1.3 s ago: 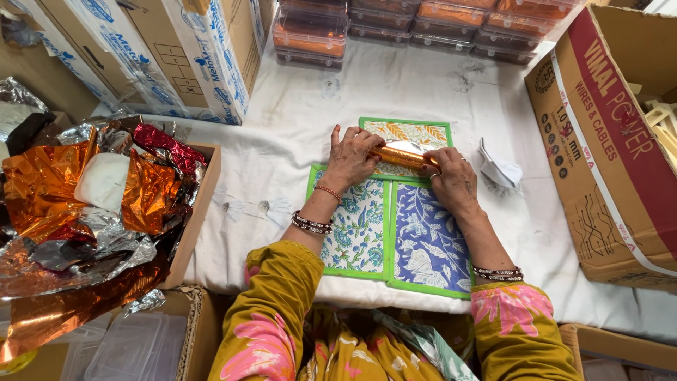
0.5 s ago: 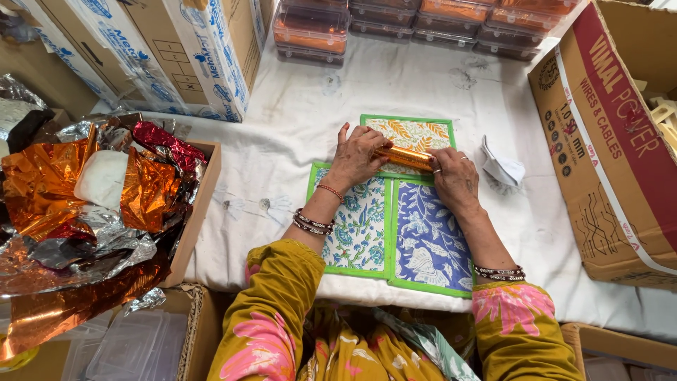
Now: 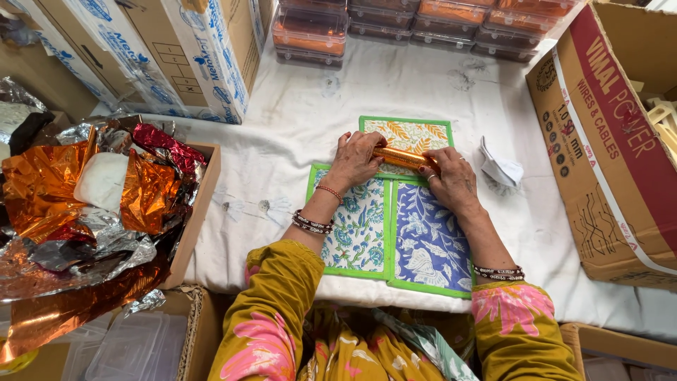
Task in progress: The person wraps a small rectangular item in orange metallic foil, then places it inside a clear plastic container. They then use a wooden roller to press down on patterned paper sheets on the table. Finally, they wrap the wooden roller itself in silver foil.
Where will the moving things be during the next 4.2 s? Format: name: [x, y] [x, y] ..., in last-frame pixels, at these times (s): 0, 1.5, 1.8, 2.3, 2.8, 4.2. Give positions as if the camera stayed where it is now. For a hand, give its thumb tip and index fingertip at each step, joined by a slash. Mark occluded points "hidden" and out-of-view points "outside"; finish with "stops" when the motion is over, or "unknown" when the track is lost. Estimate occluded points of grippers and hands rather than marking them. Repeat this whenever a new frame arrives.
orange metallic foil roll: [402, 158] [406, 159] [404, 158] [409, 154] [407, 153] [530, 120]
right hand: [422, 170]/[426, 155] [431, 160]/[429, 149] [424, 175]/[426, 155] [430, 165]/[433, 149] [432, 166]/[434, 145] [528, 140]/[543, 138]

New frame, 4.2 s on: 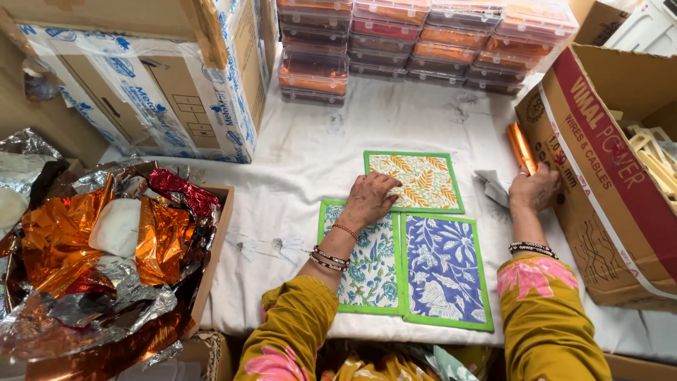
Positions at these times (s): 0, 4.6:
orange metallic foil roll: [521, 149] [540, 156]
right hand: [521, 167]/[535, 165] outside

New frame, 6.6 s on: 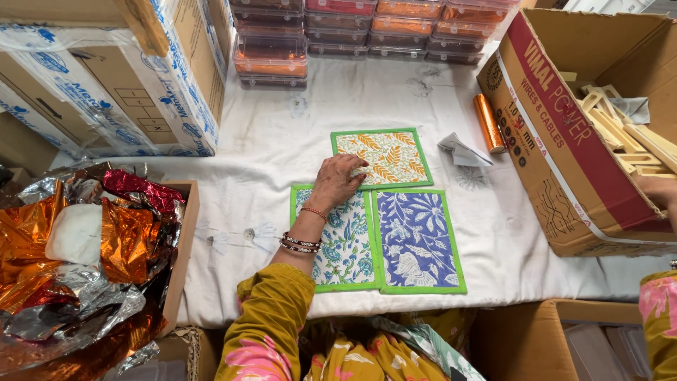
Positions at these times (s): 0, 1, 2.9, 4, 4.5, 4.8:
cream slotted plastic handle: hidden [630, 110] [399, 188] stops
cream slotted plastic handle: hidden [645, 125] [409, 201] stops
right hand: [624, 210]/[617, 198] [640, 138]/[641, 141] unknown

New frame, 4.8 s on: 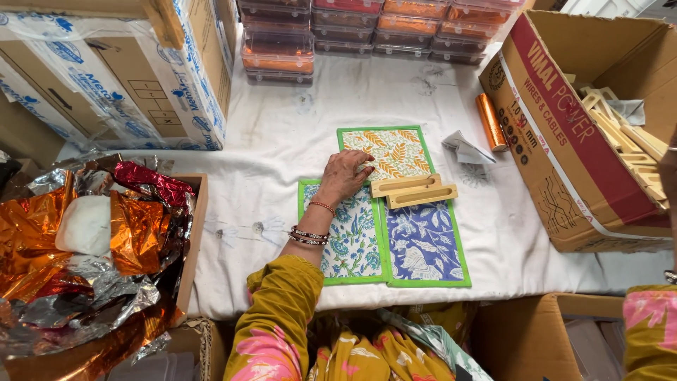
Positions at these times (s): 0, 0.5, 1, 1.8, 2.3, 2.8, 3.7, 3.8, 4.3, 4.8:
small white cloth: [468, 149] [468, 149] [468, 149] [468, 149] [468, 149] [468, 149] [451, 143] [454, 140] [429, 138] [414, 152]
cream slotted plastic handle: [406, 185] [406, 185] [406, 185] [409, 183] [409, 182] [407, 182] [402, 181] [402, 180] [393, 170] [391, 170]
cream slotted plastic handle: [422, 196] [422, 196] [422, 196] [417, 196] [501, 161] hidden hidden hidden hidden hidden
cream slotted plastic handle: hidden [415, 165] [394, 172] [404, 170] [404, 169] [402, 169] [397, 169] [397, 167] [392, 162] [390, 159]
left hand: [373, 169]/[371, 161] [374, 159]/[374, 157] [388, 180]/[383, 171] [392, 191]/[381, 176] [391, 189]/[380, 176] [388, 188]/[378, 175] [386, 185]/[377, 174] [392, 196]/[383, 172] [380, 180]/[374, 151] [381, 178]/[372, 152]

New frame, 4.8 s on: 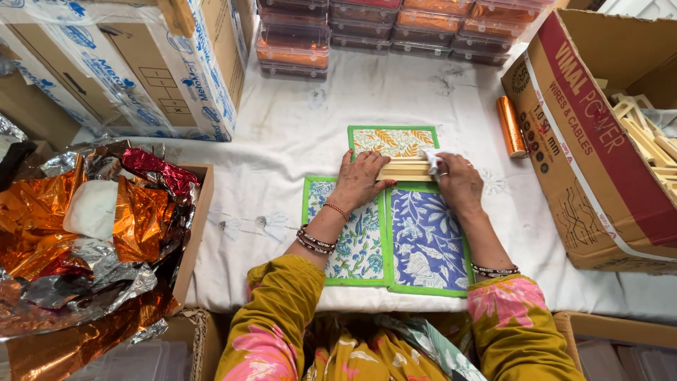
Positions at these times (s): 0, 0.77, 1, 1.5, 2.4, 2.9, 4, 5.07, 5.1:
small white cloth: [433, 160] [390, 152] [414, 149] [387, 150] [388, 154] [427, 149] [402, 143] [382, 164] [383, 165]
cream slotted plastic handle: [406, 176] [431, 169] [396, 171] [434, 168] [411, 169] [400, 170] [393, 174] [430, 170] [431, 170]
cream slotted plastic handle: [406, 165] [422, 156] [394, 157] [425, 156] [406, 157] [396, 158] [386, 162] [374, 134] [375, 135]
left hand: [395, 184]/[388, 157] [387, 179]/[381, 152] [393, 178]/[381, 150] [393, 185]/[371, 122] [377, 167]/[377, 127] [377, 163]/[369, 156] [374, 164]/[381, 144] [386, 182]/[376, 168] [385, 180]/[376, 167]
right hand: [439, 163]/[439, 157] [388, 164]/[387, 150] [412, 159]/[408, 147] [387, 166]/[383, 150] [388, 168]/[380, 153] [430, 156]/[427, 148] [405, 156]/[399, 140] [391, 167]/[388, 158] [385, 172]/[381, 164]

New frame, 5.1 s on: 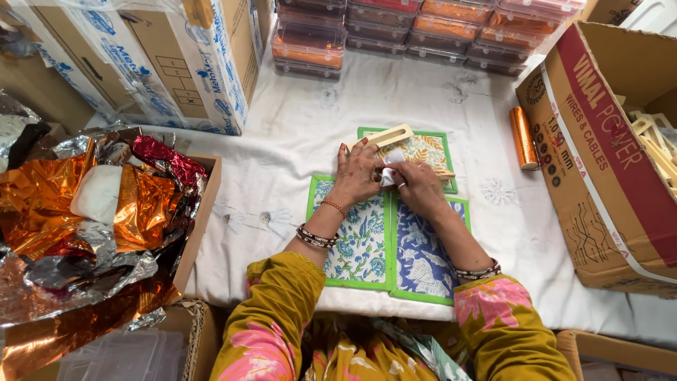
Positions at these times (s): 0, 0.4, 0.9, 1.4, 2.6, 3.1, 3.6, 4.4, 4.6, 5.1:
small white cloth: [390, 167] [442, 156] [415, 153] [445, 153] [403, 152] [440, 158] [417, 155] [433, 150] [433, 142] [435, 154]
cream slotted plastic handle: [439, 176] [410, 167] [397, 164] [405, 164] hidden [408, 175] [396, 169] [402, 169] stops
cream slotted plastic handle: [384, 138] [379, 136] [379, 136] [384, 140] hidden [406, 161] [394, 157] [400, 156] stops
left hand: [392, 184]/[384, 170] [391, 171]/[380, 164] [386, 168]/[378, 159] [365, 160]/[361, 130] [385, 160]/[386, 158] [395, 181]/[387, 149] [391, 180]/[379, 136] stops
right hand: [392, 176]/[389, 167] [451, 154]/[448, 152] [427, 176]/[412, 154] [452, 162]/[446, 148] [410, 163]/[409, 144] [445, 163]/[443, 152] [421, 170]/[413, 155] [435, 165]/[432, 153] [444, 159]/[436, 140] [441, 164]/[432, 155]

